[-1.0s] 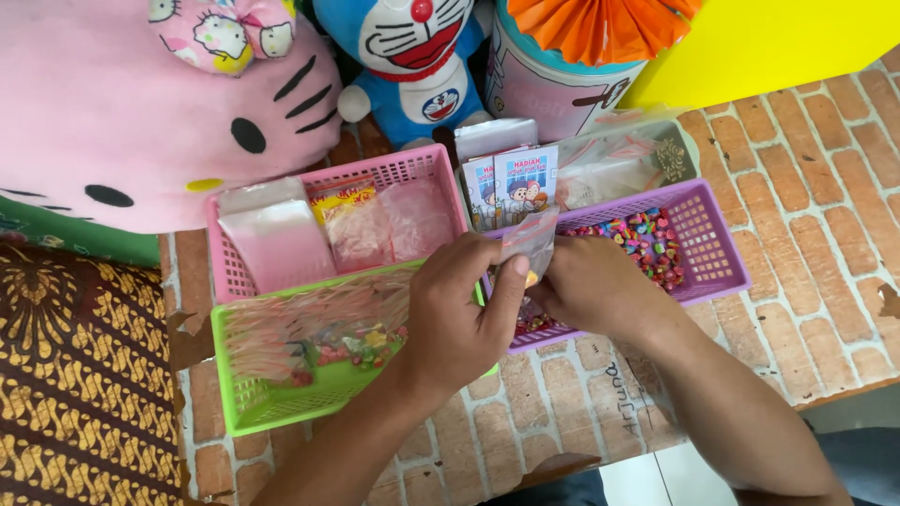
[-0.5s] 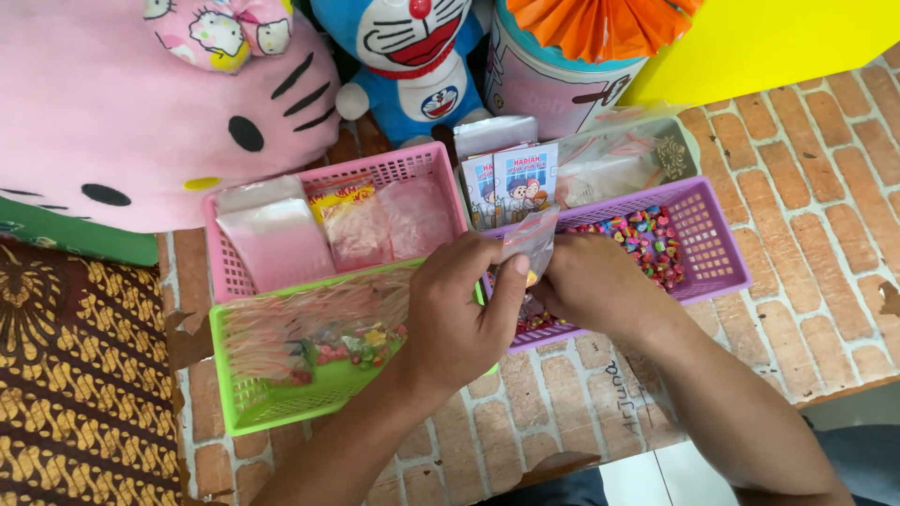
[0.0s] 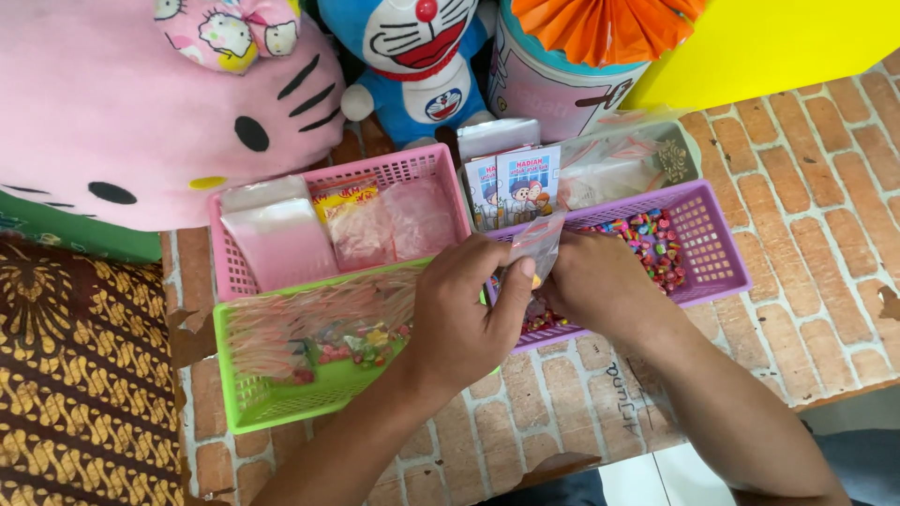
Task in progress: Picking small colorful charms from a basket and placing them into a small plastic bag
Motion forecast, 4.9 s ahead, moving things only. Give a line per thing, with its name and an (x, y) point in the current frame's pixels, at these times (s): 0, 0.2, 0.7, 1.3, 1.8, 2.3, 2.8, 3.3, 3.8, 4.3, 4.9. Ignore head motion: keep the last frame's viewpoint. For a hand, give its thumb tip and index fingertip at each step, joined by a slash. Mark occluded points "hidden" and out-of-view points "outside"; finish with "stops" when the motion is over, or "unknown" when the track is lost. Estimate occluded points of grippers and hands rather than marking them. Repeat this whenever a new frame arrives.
small clear zip bag with charms: (536, 250) (537, 251) (525, 247) (507, 247) (517, 255) (518, 242) (518, 245) (528, 253) (529, 254) stops
small pink-red charm: hidden hidden hidden (541, 249) (559, 259) (560, 255) (557, 248) (573, 235) (565, 241) (567, 238) (561, 234)
left hand: (529, 257)/(521, 269) (531, 258)/(523, 271) (515, 252)/(509, 271) (489, 247)/(499, 258) (498, 244)/(504, 274) (507, 239)/(508, 279) (516, 237)/(507, 279) (517, 246)/(514, 284) stops
right hand: (549, 282)/(551, 271) (546, 286)/(544, 274) (534, 282)/(531, 273) (539, 263)/(528, 241) (535, 278)/(558, 255) (542, 268)/(548, 246) (547, 257)/(538, 241) (558, 251)/(571, 228) (551, 258)/(568, 234) (553, 255)/(568, 233) (549, 245)/(553, 232)

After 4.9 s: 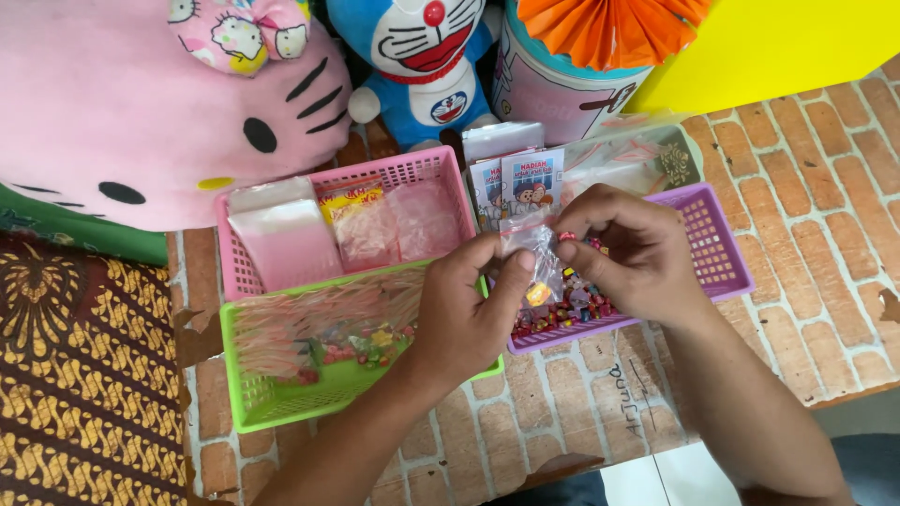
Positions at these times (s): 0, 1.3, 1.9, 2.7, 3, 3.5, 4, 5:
small clear zip bag with charms: (533, 261) (540, 268) (542, 269) (533, 271) (534, 268) (541, 277) (542, 284) (525, 281)
left hand: (526, 249)/(521, 284) (541, 258)/(538, 287) (542, 260)/(539, 285) (534, 254)/(520, 281) (525, 245)/(528, 257) (531, 258)/(535, 266) (536, 267)/(535, 264) (539, 277)/(535, 264)
right hand: (553, 247)/(557, 234) (549, 257)/(559, 237) (547, 256)/(557, 245) (544, 255)/(548, 234) (550, 248)/(551, 238) (561, 240)/(561, 228) (540, 256)/(539, 251) (543, 272)/(524, 264)

